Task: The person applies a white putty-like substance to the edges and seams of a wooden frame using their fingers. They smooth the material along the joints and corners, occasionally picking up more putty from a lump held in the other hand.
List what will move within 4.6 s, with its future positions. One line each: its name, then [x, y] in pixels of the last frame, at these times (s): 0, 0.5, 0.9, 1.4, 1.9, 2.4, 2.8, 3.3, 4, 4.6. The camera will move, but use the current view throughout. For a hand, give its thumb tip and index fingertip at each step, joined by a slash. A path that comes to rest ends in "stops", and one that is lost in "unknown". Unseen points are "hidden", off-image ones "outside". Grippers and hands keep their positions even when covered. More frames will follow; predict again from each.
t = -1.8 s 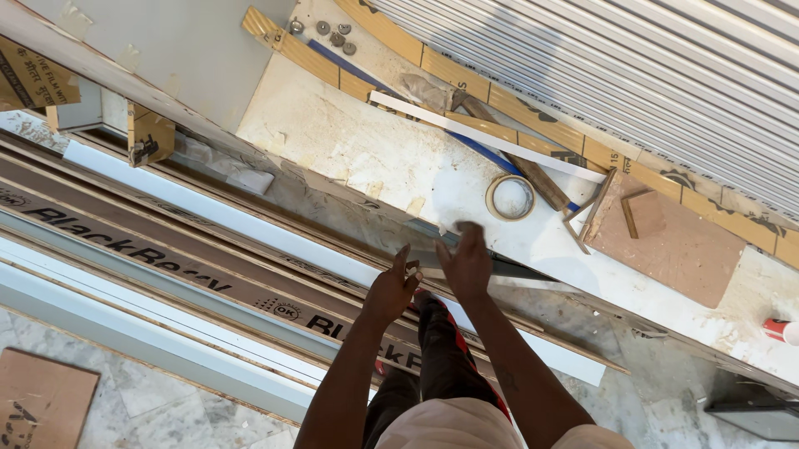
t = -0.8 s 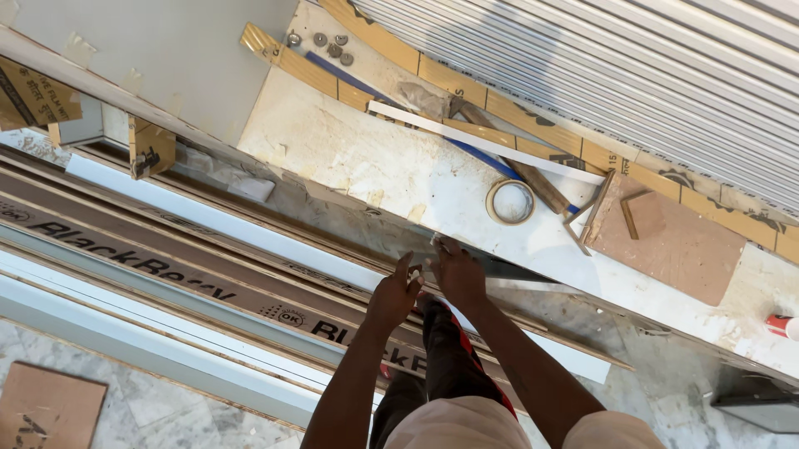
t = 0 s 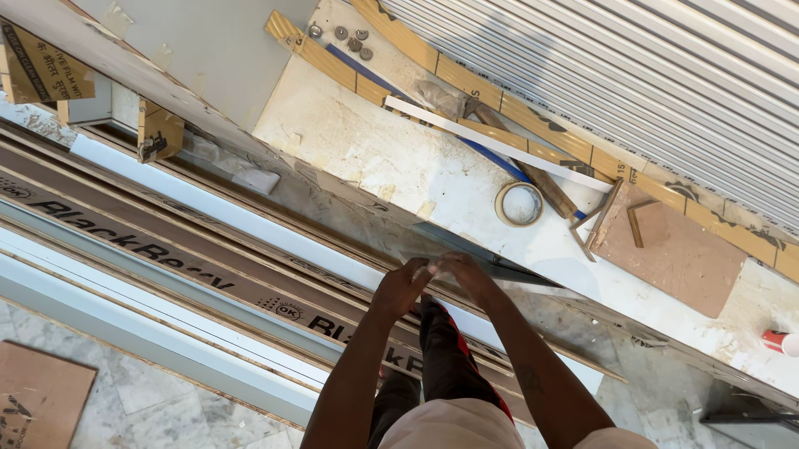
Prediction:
wad of cream masking tape: [431, 268] [428, 263] [431, 263] [432, 263] [424, 257] [417, 251] [412, 247] [408, 265] [405, 263] [404, 257]
marble-patterned cabinet door: [356, 200] [356, 200] [356, 200] [356, 200] [356, 200] [351, 203] [336, 211] [326, 205] [313, 214] [306, 216]
marble-patterned cabinet door: [519, 296] [519, 296] [519, 296] [519, 296] [519, 296] [519, 296] [519, 296] [487, 268] stops
left hand: [431, 272]/[426, 265] [424, 269]/[420, 269] [423, 270]/[423, 259] [424, 270]/[424, 257] [423, 289]/[422, 283] [422, 298]/[422, 295] [400, 276]/[401, 267] [394, 269]/[391, 273] [389, 273]/[390, 259] [384, 277]/[386, 261]
right hand: [441, 263]/[438, 270] [447, 235]/[447, 227] [434, 206]/[436, 200] [436, 206]/[435, 202] [419, 255]/[435, 231] [416, 246]/[427, 221] [421, 248]/[413, 235] [432, 267]/[427, 247] [429, 195]/[431, 186] [436, 198]/[439, 194]

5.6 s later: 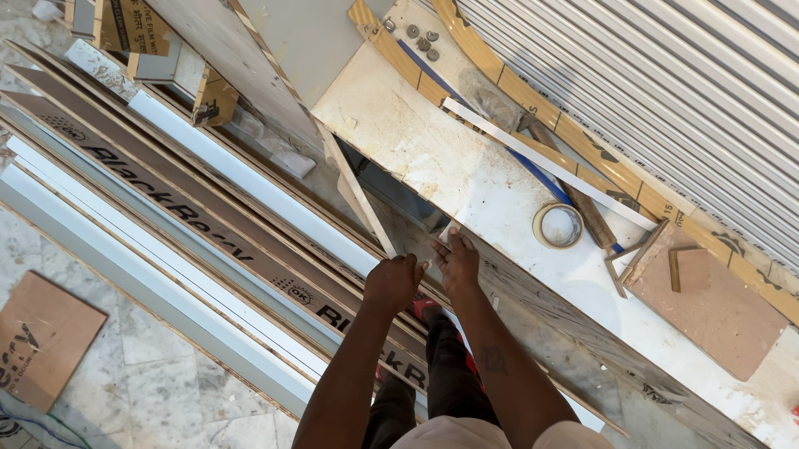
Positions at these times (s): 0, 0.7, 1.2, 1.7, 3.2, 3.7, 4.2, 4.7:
left hand: [424, 265]/[411, 267] [423, 269]/[424, 264] [424, 270]/[421, 264] [419, 269]/[424, 258] [415, 274]/[416, 267] [420, 264]/[415, 258] [428, 263]/[424, 258] [426, 262]/[423, 255]
right hand: [453, 228]/[449, 234] [446, 266]/[447, 264] [430, 270]/[430, 259] [434, 269]/[437, 269] [430, 257]/[432, 254] [448, 318]/[451, 317] [446, 249]/[446, 252] [406, 178]/[406, 169]

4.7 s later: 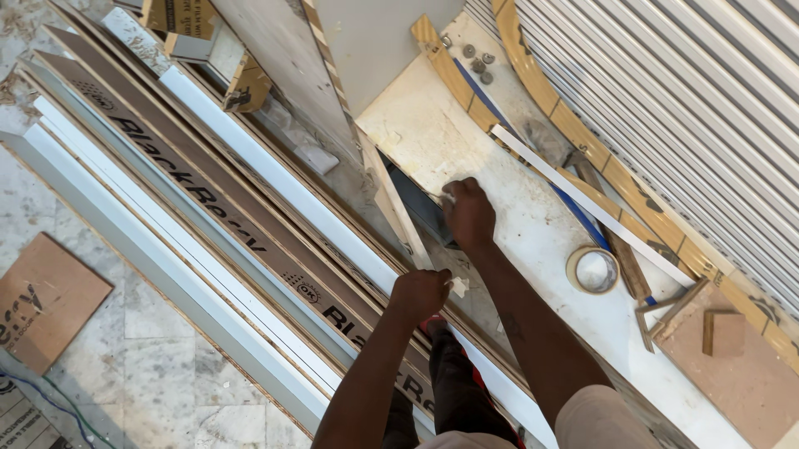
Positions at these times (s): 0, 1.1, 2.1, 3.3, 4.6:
wad of cream masking tape: [458, 286] [459, 285] [462, 295] [454, 305] [457, 282]
right hand: [444, 200]/[446, 191] [443, 196]/[446, 194] [433, 215]/[437, 215] [440, 270]/[440, 273] [460, 288]/[463, 286]

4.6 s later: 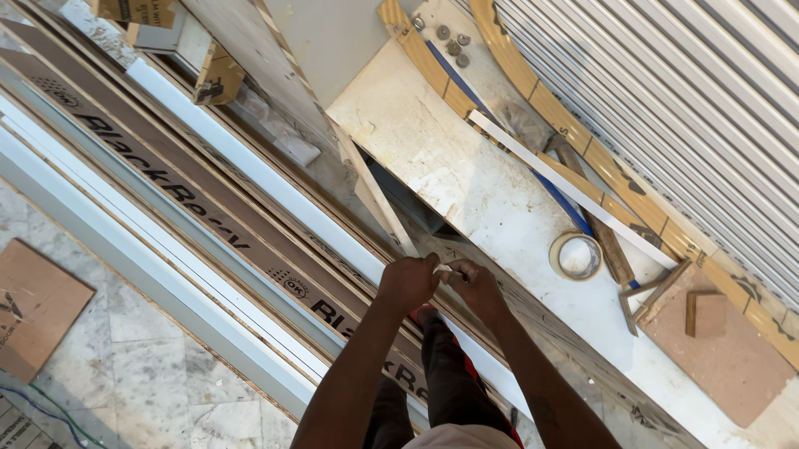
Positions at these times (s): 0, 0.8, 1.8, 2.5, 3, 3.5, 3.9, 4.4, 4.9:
marble-patterned cabinet door: [378, 205] [373, 203] [368, 201] [365, 193] [358, 188] stops
left hand: [441, 278]/[434, 261] [433, 272]/[432, 265] [420, 273]/[423, 266] [420, 270]/[419, 266] stops
right hand: [445, 277]/[449, 274] [365, 135]/[377, 120] [377, 157]/[376, 157] [363, 125]/[365, 110] [358, 126]/[361, 114] [351, 111]/[355, 108] [349, 115]/[355, 114] [352, 111]/[354, 110] [352, 106]/[361, 110]

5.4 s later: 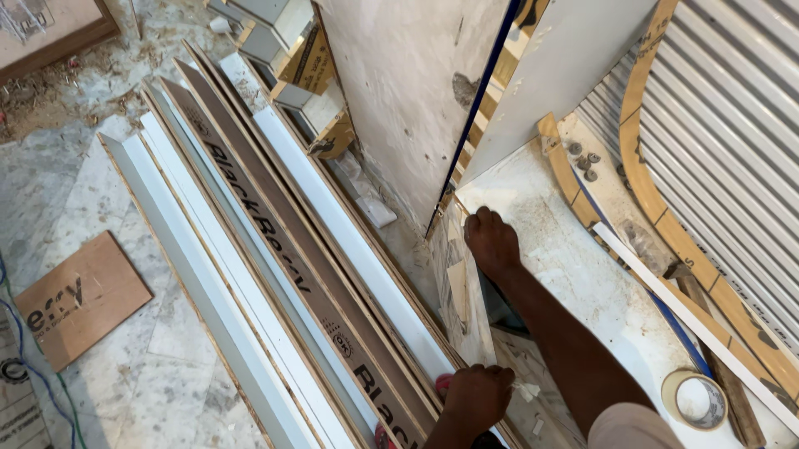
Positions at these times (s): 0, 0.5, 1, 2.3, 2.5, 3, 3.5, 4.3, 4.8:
wad of cream masking tape: [527, 390] [526, 391] [523, 384] [528, 379] [527, 379] [526, 380] [526, 381] [531, 374] [511, 413]
marble-patterned cabinet door: [462, 291] [462, 290] [463, 286] [474, 270] [473, 272] [470, 278] [468, 279] [472, 297] [532, 442]
left hand: [509, 390]/[501, 383] [510, 393]/[501, 386] [508, 386]/[502, 378] [509, 379]/[506, 373] [509, 381]/[505, 373] [508, 382]/[503, 376] [509, 383]/[503, 377] [518, 374]/[520, 356] [510, 392]/[519, 383]
right hand: [476, 228]/[478, 229] [482, 248]/[481, 245] [516, 270]/[519, 259] [506, 238]/[507, 235] [506, 240]/[506, 237] [505, 235]/[511, 235] [492, 261]/[497, 252] [547, 369]/[553, 364] outside

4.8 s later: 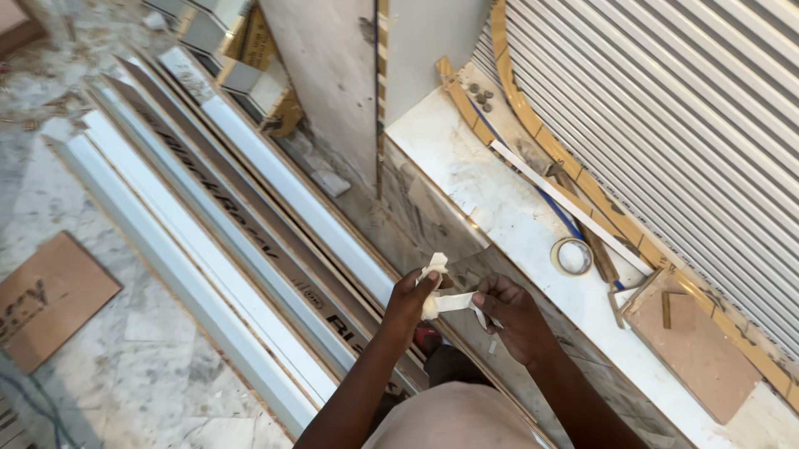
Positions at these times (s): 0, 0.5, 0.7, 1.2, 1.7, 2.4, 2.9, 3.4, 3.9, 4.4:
wad of cream masking tape: [436, 287] [421, 324] [414, 330] [401, 327] [404, 334] [381, 285] [390, 271] [387, 285] [359, 288] [337, 270]
left hand: [434, 274]/[443, 274] [406, 314]/[430, 301] [428, 353]/[424, 310] [398, 347]/[395, 295] [399, 376]/[414, 289] [375, 291]/[364, 256] [387, 277]/[375, 247] [413, 296]/[354, 253] [400, 306]/[322, 237] [304, 267]/[310, 247]
right hand: [479, 298]/[482, 300] [442, 331]/[452, 326] [442, 337]/[449, 324] [462, 324]/[452, 304] [431, 301]/[430, 290] [428, 266]/[445, 263] [424, 299]/[429, 291] [435, 284]/[427, 272] [391, 291]/[373, 259] [365, 286]/[354, 239]

